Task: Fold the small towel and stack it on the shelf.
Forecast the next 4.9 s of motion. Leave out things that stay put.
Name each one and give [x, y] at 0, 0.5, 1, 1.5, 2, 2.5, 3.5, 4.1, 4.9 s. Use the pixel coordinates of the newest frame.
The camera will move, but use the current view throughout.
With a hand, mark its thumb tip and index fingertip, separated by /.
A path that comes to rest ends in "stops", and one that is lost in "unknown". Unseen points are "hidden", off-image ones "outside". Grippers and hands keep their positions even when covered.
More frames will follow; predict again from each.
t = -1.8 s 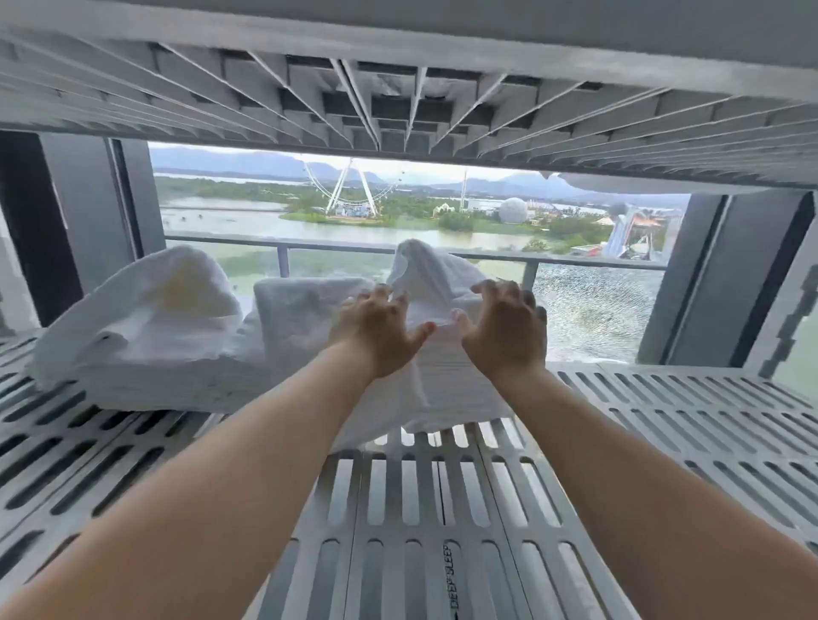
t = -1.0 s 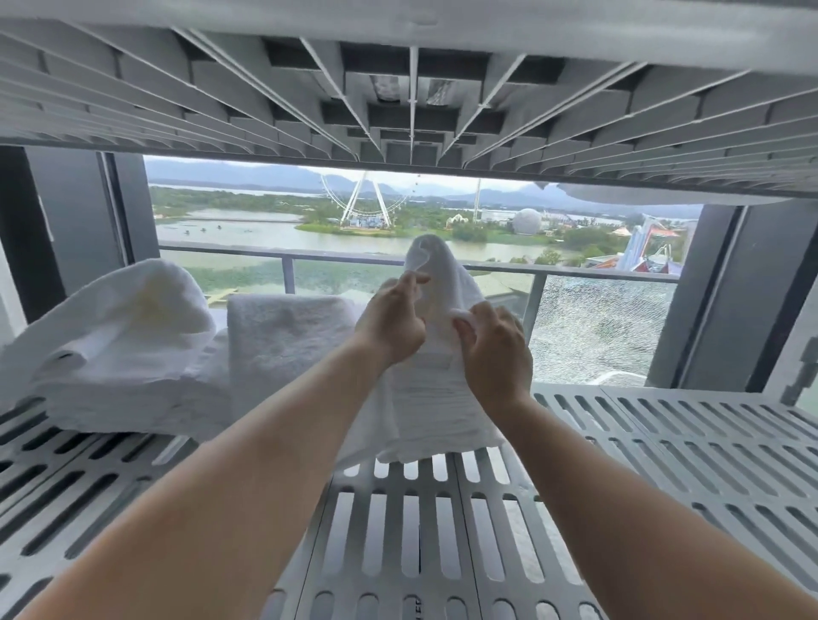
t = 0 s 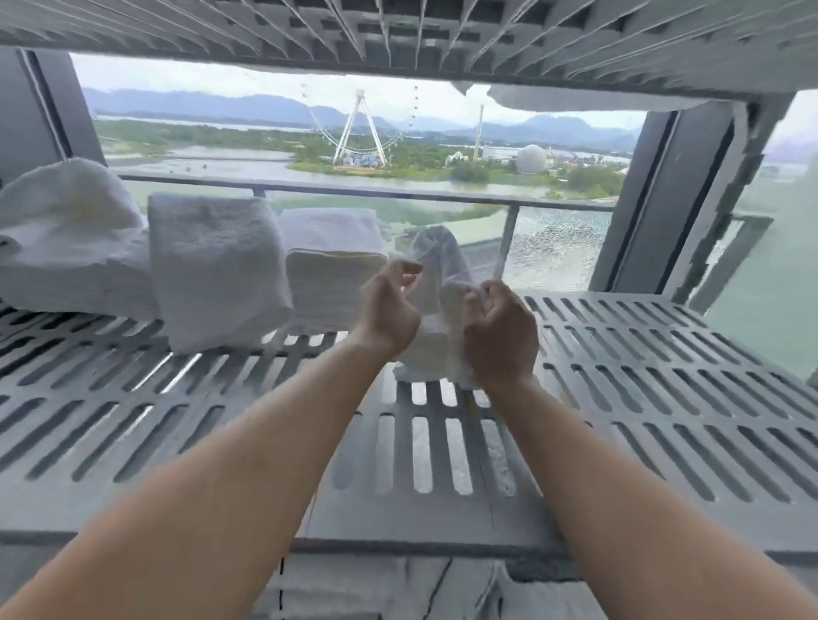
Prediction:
white hand towel: [441, 304] [434, 348] [413, 373] [450, 383] stops
white terry towel: [217, 271] [217, 271] [217, 271] [217, 271] [244, 279] [244, 288] [206, 377] [241, 419] [241, 419]
left hand: [401, 303]/[415, 271] [346, 342]/[360, 313] [295, 401]/[317, 381] [214, 311]/[208, 287] [164, 239]/[159, 215] [122, 251]/[123, 217] outside outside outside
right hand: [476, 290]/[477, 296] [530, 292]/[537, 292] [453, 402]/[474, 406] [291, 269]/[300, 255] [259, 240]/[263, 215] [224, 271]/[219, 241] [94, 405]/[91, 382] [14, 283]/[34, 262] [118, 231]/[127, 212]

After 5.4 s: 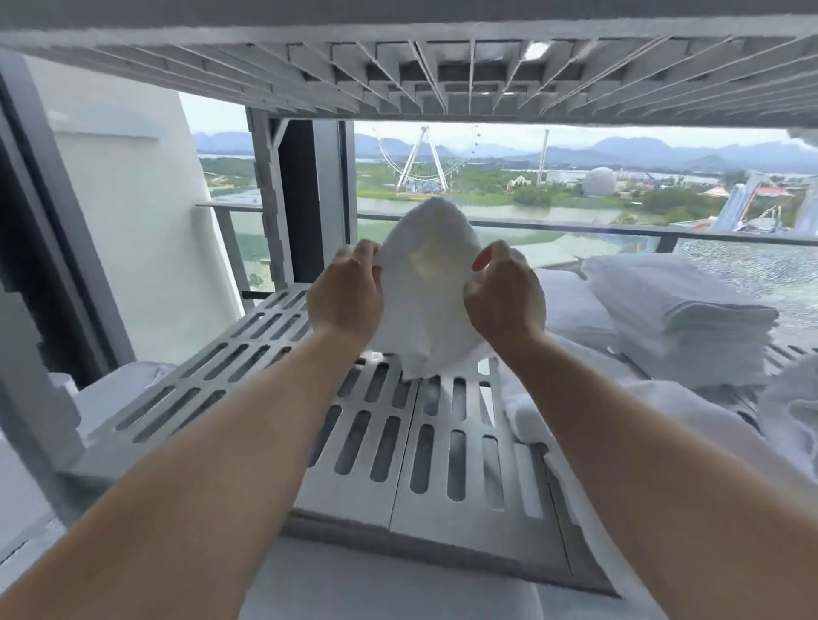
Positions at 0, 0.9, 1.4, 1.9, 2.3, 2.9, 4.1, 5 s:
white hand towel: [795, 415] [795, 415] [795, 415] [770, 470] outside outside outside outside
white towel with yellow stain: [428, 284] [456, 372] [392, 332] stops
left hand: [372, 262]/[373, 250] [462, 321]/[454, 299] [794, 326]/[766, 307] outside outside outside outside outside
right hand: [479, 277]/[479, 265] [539, 347]/[524, 342] outside outside outside outside outside outside

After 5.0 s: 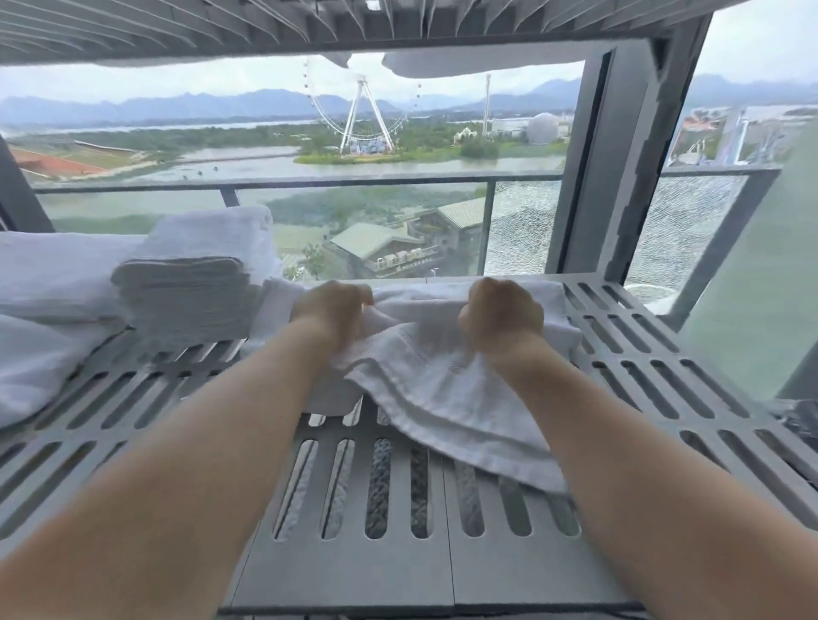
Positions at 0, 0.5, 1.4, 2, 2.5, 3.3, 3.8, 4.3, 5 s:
white hand towel: [428, 371] [414, 354] [432, 362] [403, 429] [411, 462] [407, 468] [416, 481] [421, 482] [423, 523]
left hand: [350, 314]/[370, 304] [362, 281]/[369, 268] [393, 405]/[398, 365] [300, 506]/[354, 449] [301, 535]/[313, 525] [603, 524]/[615, 520] [684, 573]/[673, 562] [702, 581]/[684, 570] [630, 562]/[604, 544]
right hand: [479, 310]/[479, 314] [437, 318]/[455, 277] [407, 422]/[417, 373] [551, 486]/[530, 471] [585, 544]/[577, 535] [703, 595]/[702, 591] [734, 585]/[726, 571] [723, 566]/[703, 545] [725, 549]/[696, 526]

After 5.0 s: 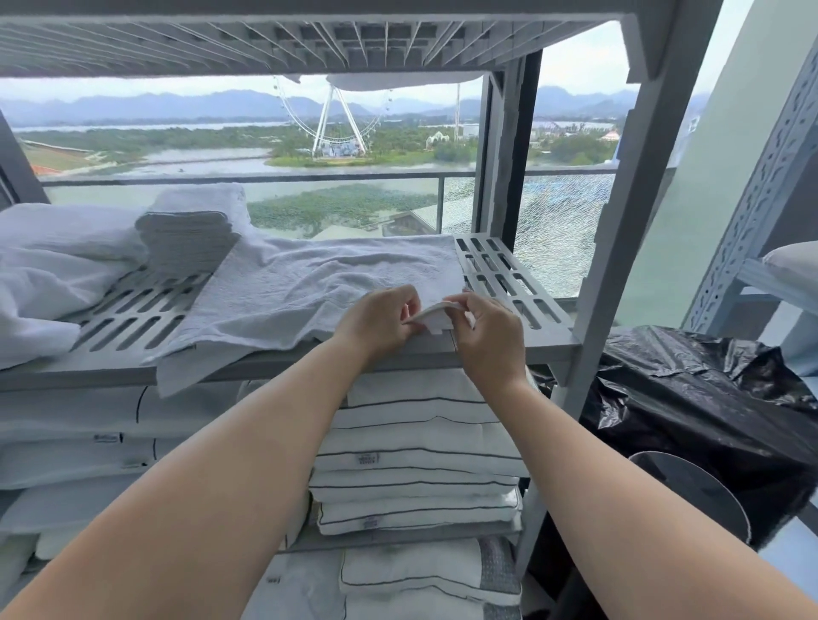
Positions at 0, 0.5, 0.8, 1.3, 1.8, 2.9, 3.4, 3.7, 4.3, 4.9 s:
white hand towel: [320, 291] [334, 285] [324, 289] [289, 294] [265, 297] [254, 301] [276, 304] [289, 311] [315, 333] [319, 333]
left hand: [423, 324]/[410, 314] [359, 316]/[343, 305] [307, 302]/[318, 300] [250, 367]/[253, 316] [147, 351]/[156, 348] [132, 349]/[139, 353] [140, 344]/[164, 335] [117, 343]/[141, 338] [122, 384]/[148, 377] [154, 399]/[174, 387]
right hand: [453, 304]/[449, 302] [450, 274]/[441, 270] [391, 291]/[378, 291] [324, 307]/[315, 316] [254, 323]/[269, 315] [244, 315]/[268, 306] [321, 321]/[314, 318] [369, 338]/[377, 334] [448, 410]/[440, 401] [444, 424]/[439, 402]

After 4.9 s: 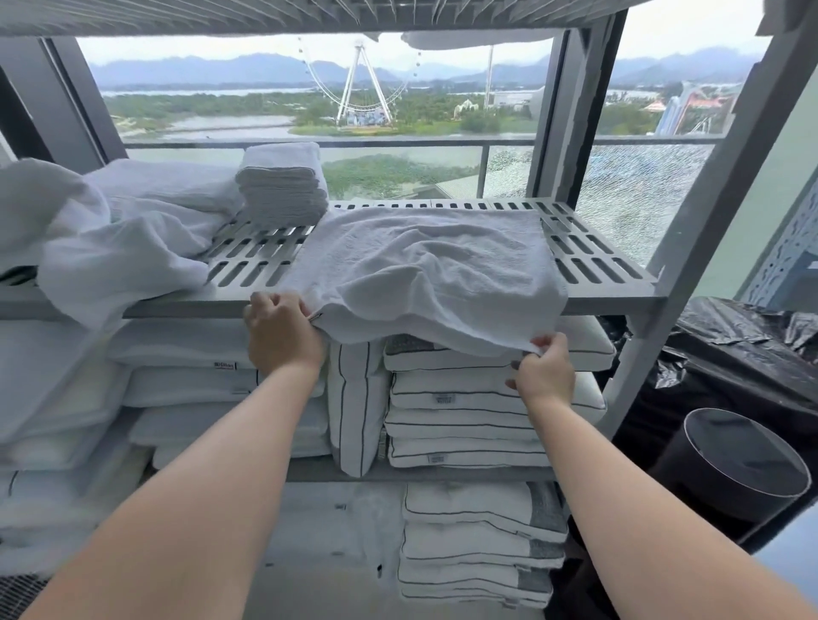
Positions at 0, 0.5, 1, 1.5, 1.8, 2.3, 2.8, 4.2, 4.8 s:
left hand: [289, 325]/[304, 316] [305, 353]/[293, 346] [401, 333]/[411, 335] [391, 334]/[389, 333] [397, 349]/[404, 351] [442, 366]/[439, 332] [451, 336]/[437, 335] [397, 333]/[409, 335] [359, 338]/[370, 330]
right hand: [537, 362]/[531, 343] [518, 350]/[542, 346] [510, 335]/[504, 342] [475, 344]/[480, 350] [475, 339]/[476, 340] [487, 326]/[486, 331] [472, 344]/[485, 351] [529, 340]/[510, 338] [537, 344]/[517, 330]

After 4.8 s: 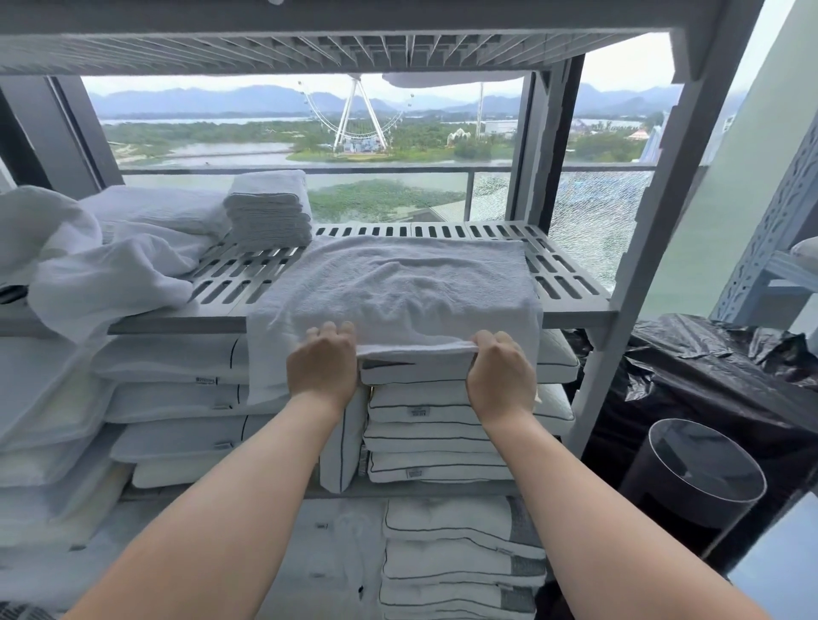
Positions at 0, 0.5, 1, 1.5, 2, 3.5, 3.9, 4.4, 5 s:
left hand: [330, 349]/[341, 342] [324, 349]/[334, 338] [307, 340]/[325, 341] [300, 361]/[317, 359] [359, 397]/[342, 383] [346, 206]/[346, 204] [346, 216]/[343, 217] [333, 215]/[336, 214] [330, 243]/[336, 239]
right hand: [496, 354]/[479, 342] [502, 352]/[489, 343] [493, 353]/[493, 360] [506, 362]/[490, 360] [443, 393]/[462, 386] [454, 215]/[449, 217] [456, 219]/[452, 221] [458, 214]/[456, 211] [491, 245]/[486, 248]

